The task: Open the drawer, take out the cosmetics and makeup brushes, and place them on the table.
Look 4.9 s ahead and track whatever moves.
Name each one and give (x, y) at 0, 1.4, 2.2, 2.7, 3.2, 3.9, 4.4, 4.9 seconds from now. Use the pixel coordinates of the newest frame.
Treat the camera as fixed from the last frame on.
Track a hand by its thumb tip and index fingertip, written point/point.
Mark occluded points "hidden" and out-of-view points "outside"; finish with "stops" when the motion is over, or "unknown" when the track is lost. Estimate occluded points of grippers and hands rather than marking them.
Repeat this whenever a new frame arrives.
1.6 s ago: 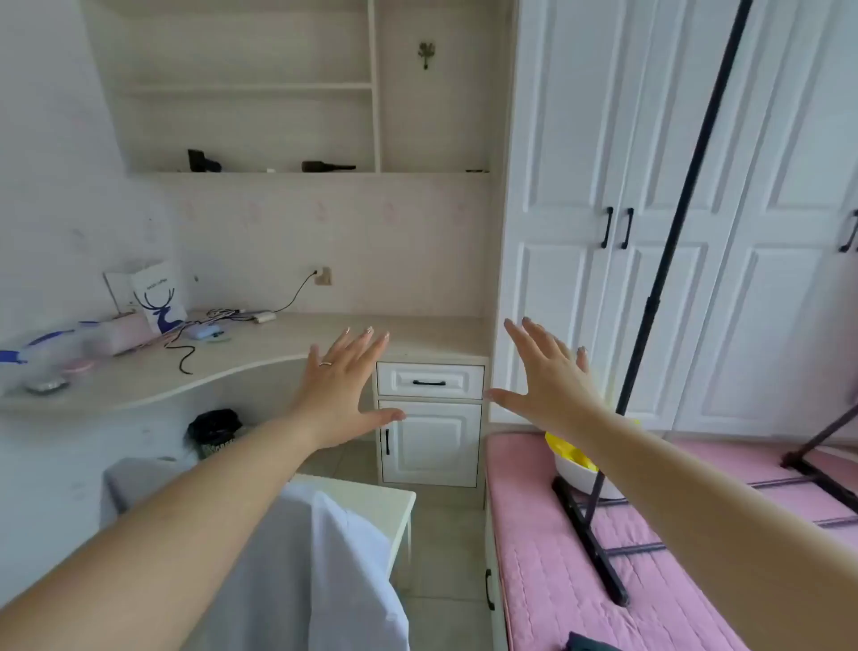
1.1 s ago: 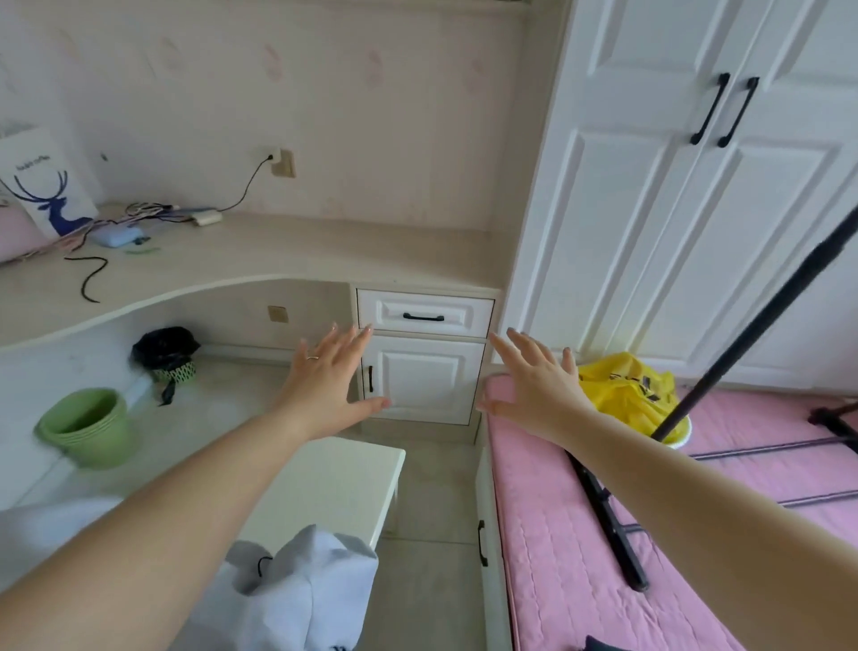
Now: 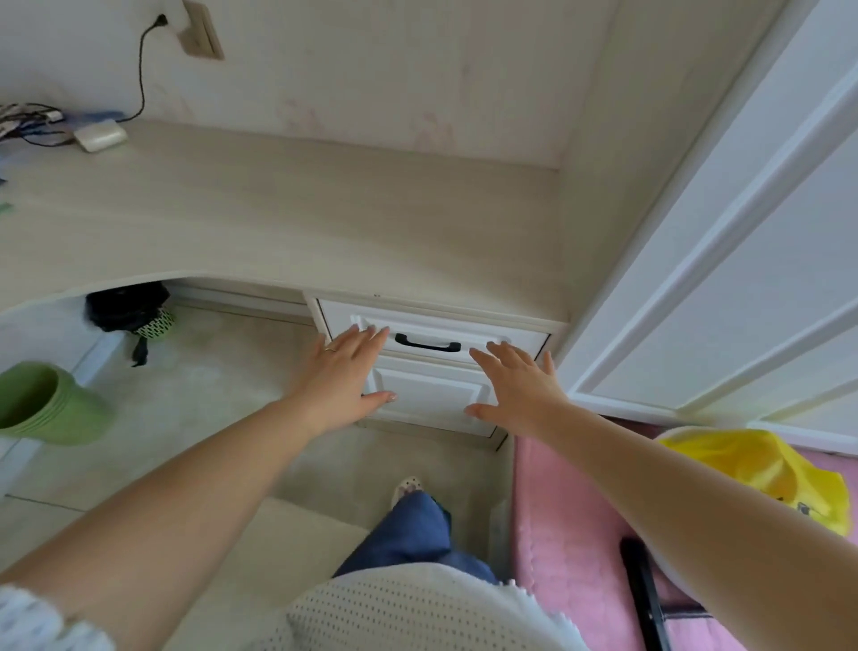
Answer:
white drawer with black handle: (429, 341) (423, 343) (405, 395) (386, 399) (385, 409) (400, 413) stops
light blue cosmetic bottle: hidden hidden (298, 408) (298, 408) (298, 408) (298, 408) (358, 409) (354, 393)
coral pink lip gloss: hidden hidden hidden hidden (324, 430) (324, 430) (389, 424) (395, 408)
left hand: (397, 388)/(385, 318) (408, 372)/(419, 349) (374, 479)/(396, 437) (371, 423)/(384, 397) (363, 442)/(366, 420) (396, 416)/(412, 391) (403, 418)/(408, 401) (399, 400)/(393, 395)
right hand: (465, 403)/(474, 339) (428, 377)/(436, 351) (415, 468)/(420, 439) (387, 423)/(412, 395) (383, 437)/(406, 420) (435, 416)/(449, 399) (453, 445)/(448, 447) (440, 427)/(447, 422)

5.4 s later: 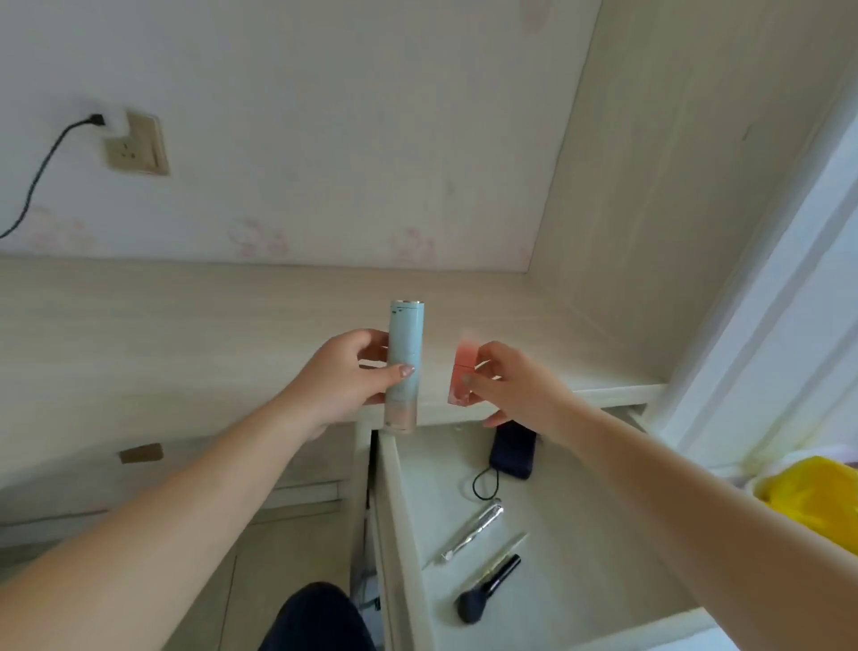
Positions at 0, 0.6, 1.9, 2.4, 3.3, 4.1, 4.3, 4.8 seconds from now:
light blue cosmetic bottle: (404, 365) (138, 262) (126, 257) stops
coral pink lip gloss: (464, 370) (213, 279) (190, 279) stops
thin pink eyeshadow brush: (460, 534) (460, 534) (460, 534) (460, 534) (460, 534) (484, 509) (483, 486) (482, 412)
slim silver cosmetic tube: (473, 533) (473, 533) (473, 533) (473, 533) (473, 533) (502, 525) (521, 499) (532, 377)
left hand: (410, 368)/(406, 345) (163, 276)/(150, 256) (168, 278)/(160, 256) (381, 347)/(384, 328) (453, 512)/(448, 500) (445, 514)/(447, 518) (452, 513)/(452, 517) (466, 427)/(467, 427)
right hand: (463, 377)/(464, 369) (228, 293)/(233, 287) (252, 276)/(247, 260) (434, 355)/(428, 332) (487, 504)/(468, 498) (512, 512)/(501, 515) (529, 497)/(518, 497) (520, 403)/(518, 397)

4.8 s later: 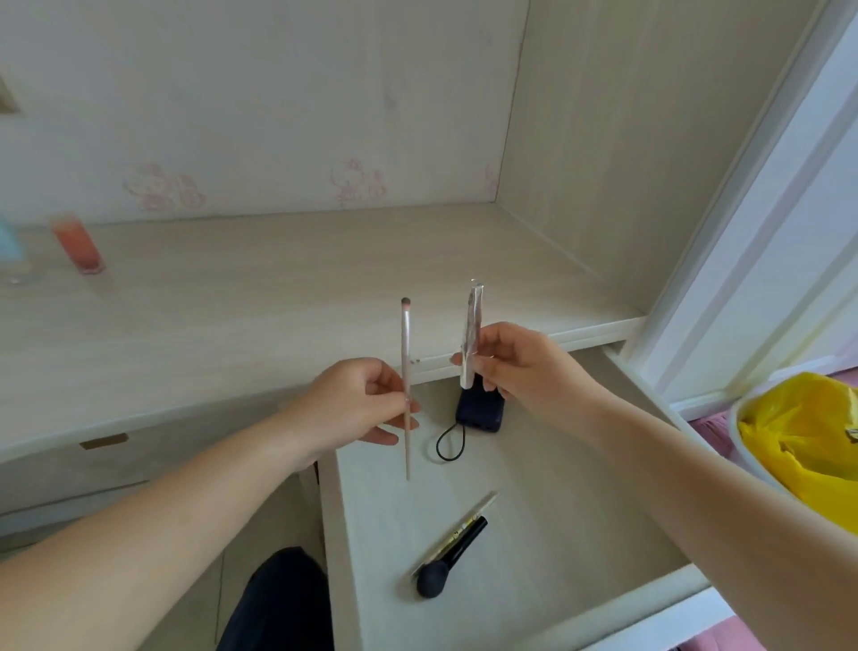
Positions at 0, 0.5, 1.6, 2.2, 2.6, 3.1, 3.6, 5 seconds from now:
thin pink eyeshadow brush: (406, 387) (187, 293) (137, 255) (148, 251) (149, 258) stops
slim silver cosmetic tube: (472, 334) (274, 267) (201, 248) (196, 252) stops
slim gold eyebrow pencil: (459, 532) (459, 532) (459, 532) (459, 532) (459, 532) (459, 532) (459, 532) (436, 419)
black powder brush: (449, 558) (449, 558) (449, 558) (449, 558) (449, 558) (449, 558) (449, 558) (468, 428)
left hand: (406, 396)/(408, 396) (199, 304)/(200, 291) (143, 256)/(159, 253) (150, 256)/(157, 253) (150, 245)/(148, 231) (352, 285)/(357, 270) (470, 501)/(467, 478) (444, 420)/(438, 418)
right hand: (469, 362)/(464, 356) (268, 289)/(272, 286) (191, 251)/(201, 251) (181, 239)/(211, 238) (224, 241)/(223, 232) (400, 291)/(398, 282) (490, 508)/(470, 492) (487, 448)/(484, 437)

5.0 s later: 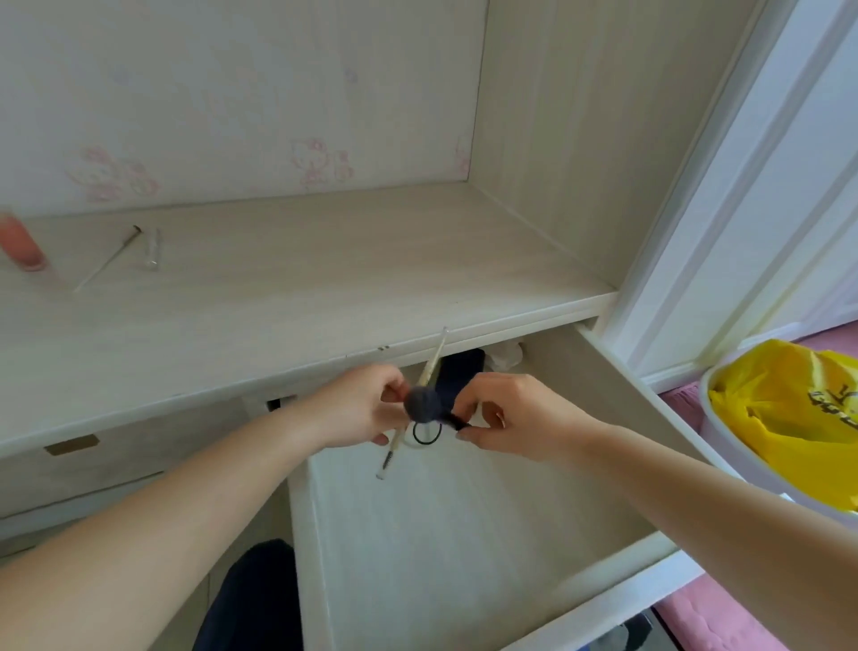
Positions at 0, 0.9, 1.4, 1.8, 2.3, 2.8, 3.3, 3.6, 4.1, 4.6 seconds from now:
white drawer with black handle: (509, 517) (509, 517) (509, 517) (509, 517) (509, 517) (509, 517) (509, 517) (506, 532) (487, 486) (471, 437)
slim gold eyebrow pencil: (410, 407) (209, 240) (218, 242) stops
black powder brush: (442, 413) (254, 222) (242, 225) (247, 225) stops
left hand: (418, 407)/(413, 406) (220, 251)/(223, 233) (221, 238)/(229, 230) (227, 240)/(223, 226) (245, 251)/(244, 233) (400, 366)/(406, 341) (526, 620)/(530, 539) outside/(538, 561) (485, 563)/(500, 494) (440, 446)/(442, 342)
right hand: (462, 432)/(459, 422) (257, 249)/(256, 253) (251, 238)/(255, 245) (247, 237)/(267, 234) (320, 247)/(321, 230) (463, 321)/(460, 308) (576, 578)/(548, 531) (572, 621)/(540, 541) (537, 542)/(510, 477) (473, 430)/(467, 346)

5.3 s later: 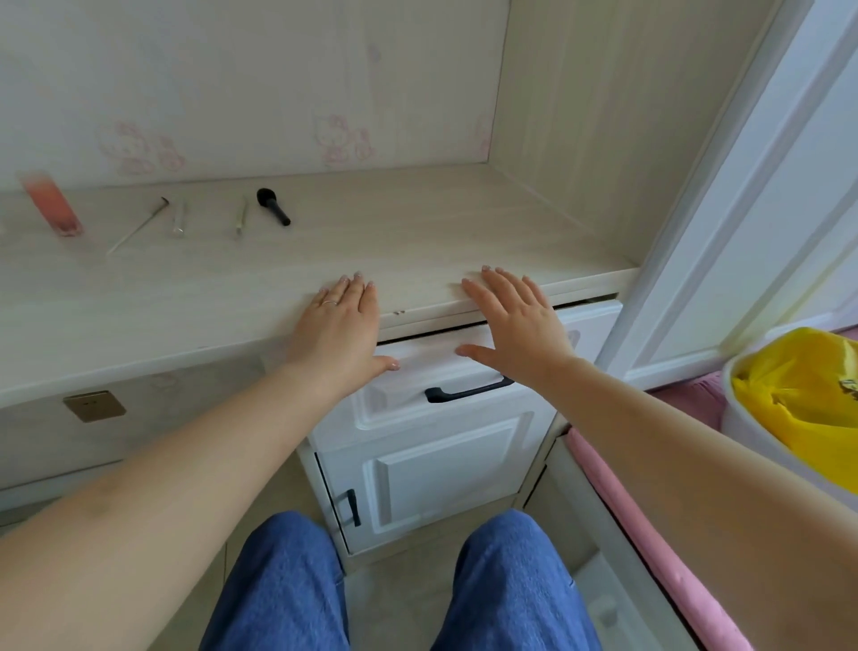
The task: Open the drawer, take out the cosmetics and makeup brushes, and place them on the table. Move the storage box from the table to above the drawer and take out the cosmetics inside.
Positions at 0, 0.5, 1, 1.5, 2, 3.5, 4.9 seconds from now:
left hand: (403, 356)/(371, 271) (376, 340)/(368, 273) (398, 357)/(376, 274) (291, 277)/(240, 203) (171, 231)/(135, 187) unknown
right hand: (457, 347)/(469, 277) (476, 340)/(475, 283) (465, 345)/(472, 282) (372, 271)/(377, 211) (233, 232)/(231, 185) unknown

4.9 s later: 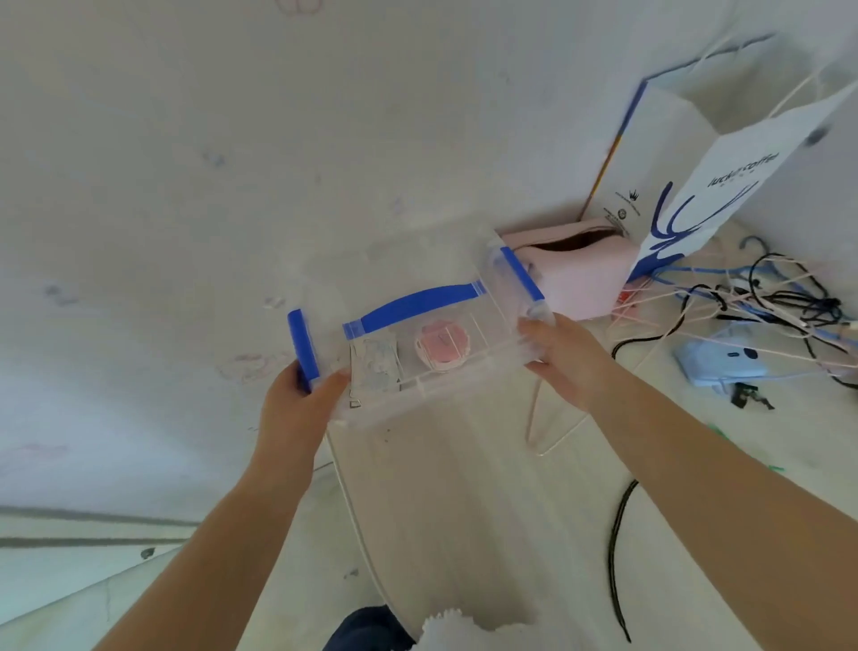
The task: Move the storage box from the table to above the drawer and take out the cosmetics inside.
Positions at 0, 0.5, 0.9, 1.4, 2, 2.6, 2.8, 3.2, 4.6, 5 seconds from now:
clear storage box with blue handle and latches: (418, 329) (521, 362) outside outside hidden hidden hidden hidden hidden hidden
left hand: (348, 366)/(345, 360) (408, 357)/(411, 339) (673, 466)/(687, 452) outside outside unknown
right hand: (513, 317)/(516, 314) (640, 409)/(641, 403) outside outside unknown

